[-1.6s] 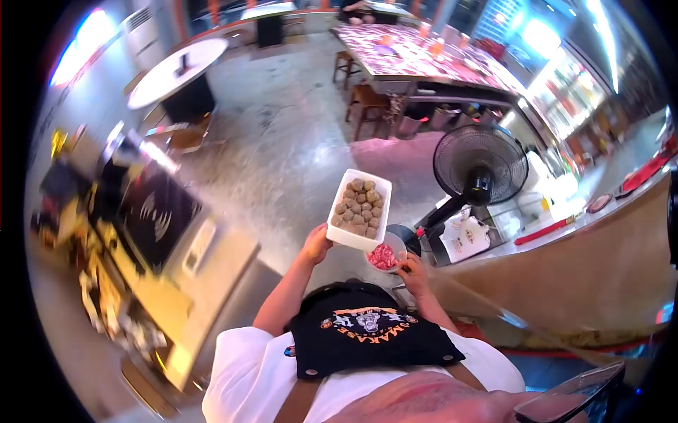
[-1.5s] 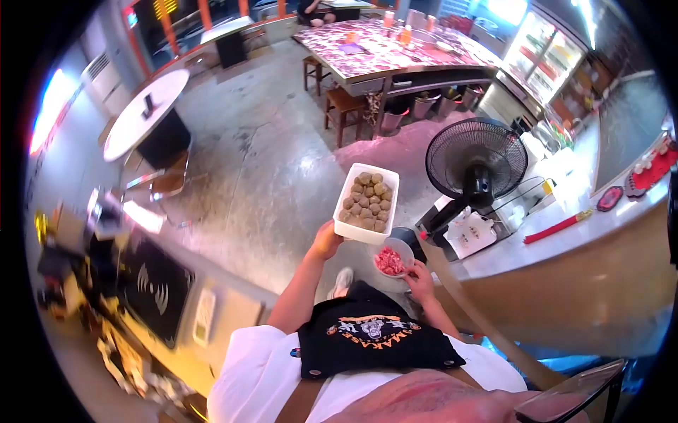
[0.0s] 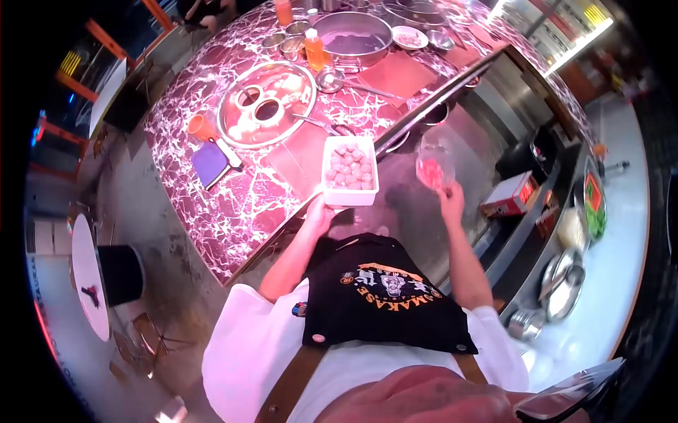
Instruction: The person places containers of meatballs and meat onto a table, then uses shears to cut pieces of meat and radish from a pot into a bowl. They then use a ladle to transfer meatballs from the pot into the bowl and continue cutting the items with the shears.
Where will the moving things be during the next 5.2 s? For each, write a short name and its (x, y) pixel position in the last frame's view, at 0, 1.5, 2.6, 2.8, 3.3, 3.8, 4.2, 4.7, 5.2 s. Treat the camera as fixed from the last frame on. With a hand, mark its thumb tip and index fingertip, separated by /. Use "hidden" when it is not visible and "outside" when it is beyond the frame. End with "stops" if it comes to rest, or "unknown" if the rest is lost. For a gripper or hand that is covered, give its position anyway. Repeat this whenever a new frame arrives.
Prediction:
white rectangular tub of meatballs: (350, 170) (391, 86) (397, 69) (383, 91) (399, 98) (410, 85) (393, 80) stops
round clear container of red meat: (434, 167) (409, 62) stops
white paper slip: hidden hidden (311, 151) (313, 152) (313, 152) (313, 152) (339, 162) (362, 171) (346, 220)
left hand: (328, 191)/(338, 186) (372, 129)/(368, 130) (323, 146)/(313, 147) (360, 125)/(352, 129) (361, 125)/(356, 128) (363, 127)/(358, 131) (368, 189)/(370, 190) (377, 196)/(378, 200) (354, 218)/(352, 222)
right hand: (438, 189)/(444, 189) (415, 81)/(418, 82) (421, 68)/(413, 69) (407, 82)/(408, 83) (417, 85)/(420, 83) (430, 80)/(433, 80) (414, 75)/(417, 77) (426, 135)/(428, 138) (390, 148)/(391, 151)

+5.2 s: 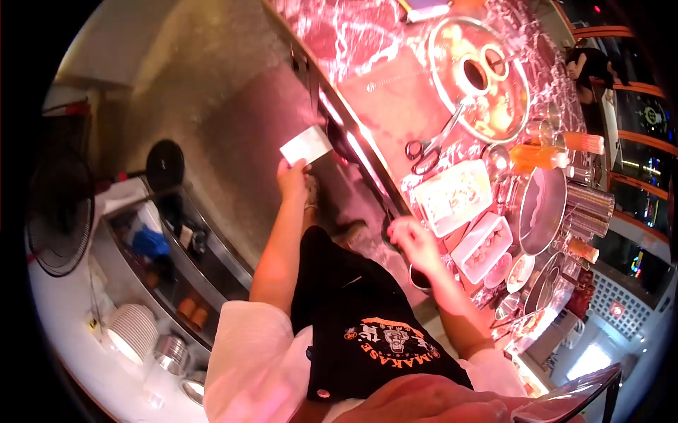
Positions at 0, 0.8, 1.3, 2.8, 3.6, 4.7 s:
white paper slip: (306, 146) (335, 17) hidden (367, 51) stops
orange plastic cup: hidden outside (394, 2) (403, 21) stops
wire strainer basket with wooden handle: hidden hidden hidden (572, 278) (567, 217) (546, 202)
left hand: (306, 157)/(302, 153) (327, 30)/(316, 10) (344, 49)/(354, 51) (373, 265)/(374, 264) (306, 240)/(308, 242) (396, 254)/(392, 255)
right hand: (398, 227)/(394, 228) outside (390, 22)/(393, 6) (594, 283)/(592, 284) (601, 217)/(598, 221) (504, 333)/(505, 336)

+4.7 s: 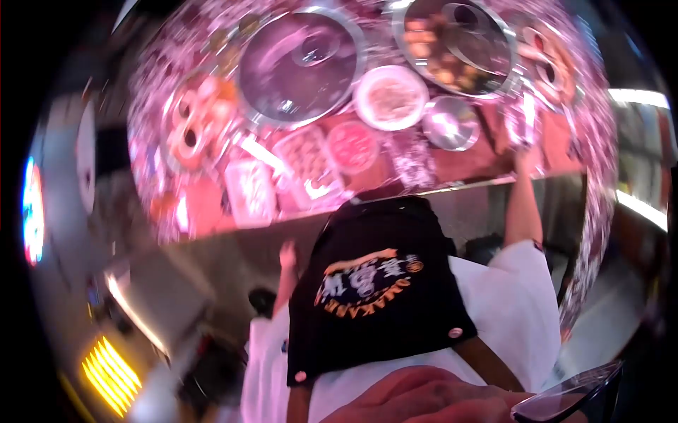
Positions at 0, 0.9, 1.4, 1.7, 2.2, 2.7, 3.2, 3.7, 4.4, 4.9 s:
long-handled steel ladle: (521, 118) (326, 187) (313, 157) (312, 185) (334, 183) (318, 74) (292, 138) (296, 209) (313, 76) (533, 119)
left hand: (293, 241)/(296, 243) (302, 203)/(299, 201) (304, 206)/(302, 204) (305, 204)/(301, 202) (304, 204)/(301, 203) (288, 240)/(287, 238) (294, 217)/(294, 215) (301, 202)/(297, 190) (296, 245)/(296, 242) (293, 251)/(293, 250)
right hand: (519, 145)/(530, 144) (353, 155)/(357, 154) (299, 115)/(308, 122) (326, 165)/(329, 167) (375, 177)/(368, 175) (323, 77)/(317, 74) (306, 134)/(306, 127) (302, 204)/(304, 203) (325, 89)/(316, 83) (524, 143)/(525, 135)

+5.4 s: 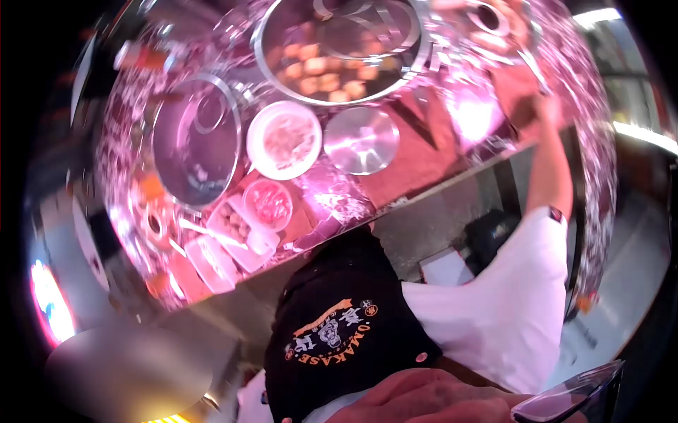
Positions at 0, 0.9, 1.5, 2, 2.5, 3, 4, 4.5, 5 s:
white rectangular tub of sliced meat: (211, 264) (211, 264) (210, 264) (202, 270) (182, 255) (177, 242) (175, 221) (181, 199) (186, 203)
black-handled kitchen shears: (540, 85) (278, 216) (208, 274) (204, 131) (167, 229) (173, 280) (201, 236) stops
left hand: (275, 313)/(274, 312) (290, 299)/(292, 301) (222, 295)/(227, 292) (215, 294)/(216, 290) (194, 286)/(194, 282) (188, 274)/(189, 273) (181, 257)/(182, 253) (185, 238)/(186, 234) (187, 241)/(189, 237)
right hand: (533, 94)/(542, 100) (293, 221)/(265, 201) (219, 279)/(207, 269) (214, 141)/(215, 122) (183, 234)/(166, 222) (193, 280)/(173, 270) (221, 241)/(205, 228) (222, 239)/(202, 227) (226, 238)/(206, 227)

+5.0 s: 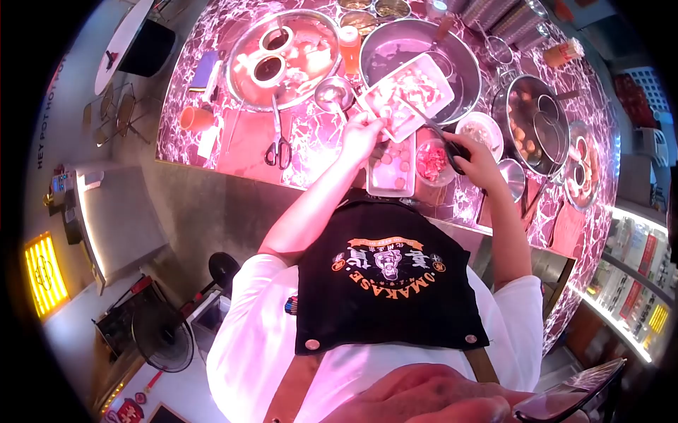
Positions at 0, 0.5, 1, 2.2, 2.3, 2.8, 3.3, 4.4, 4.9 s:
white rectangular tub of sliced meat: (407, 97) (397, 85) (393, 87) (371, 95) (369, 101) (360, 104) (373, 102) (354, 115) (328, 140)
black-handled kitchen shears: (441, 133) (463, 111) (462, 121) (478, 76) (468, 77) (461, 71) (433, 117) (487, 77) (473, 77)
left hand: (382, 120)/(385, 119) (379, 108)/(382, 107) (379, 114)/(379, 114) (359, 126)/(357, 130) (353, 132)/(352, 134) (345, 136)/(345, 137) (352, 130)/(351, 138) (337, 148)/(338, 149) (313, 181)/(316, 176)
right hand: (457, 161)/(446, 137) (491, 129)/(471, 115) (475, 150)/(477, 121) (489, 93)/(483, 79) (478, 87)/(474, 78) (476, 82)/(474, 72) (460, 140)/(443, 118) (506, 102)/(495, 82) (485, 96)/(480, 82)

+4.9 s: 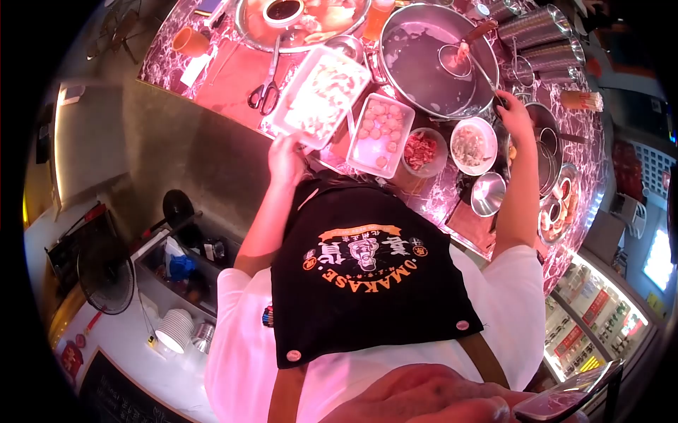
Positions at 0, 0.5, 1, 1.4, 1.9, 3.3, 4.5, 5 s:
white rectangular tub of sliced meat: (322, 96) (239, 235) (260, 309) (259, 314) (259, 314) (259, 314) (259, 314) hidden
black-handled kitchen shears: (492, 86) (491, 108) (490, 135) (487, 160) (464, 194) (334, 223) (197, 75) (261, 69)
left hand: (294, 135)/(298, 130) (262, 245)/(263, 242) (268, 302)/(270, 301) (303, 217)/(306, 214) (367, 171)/(369, 169) (267, 263)/(269, 263) (196, 347)/(200, 349) (185, 328)/(187, 328)
right hand: (497, 107)/(496, 92) (473, 78)/(477, 81) (487, 138)/(483, 137) (485, 154)/(492, 139) (457, 213)/(464, 194) (334, 232)/(334, 220) (196, 63)/(198, 74) (254, 78)/(259, 75)

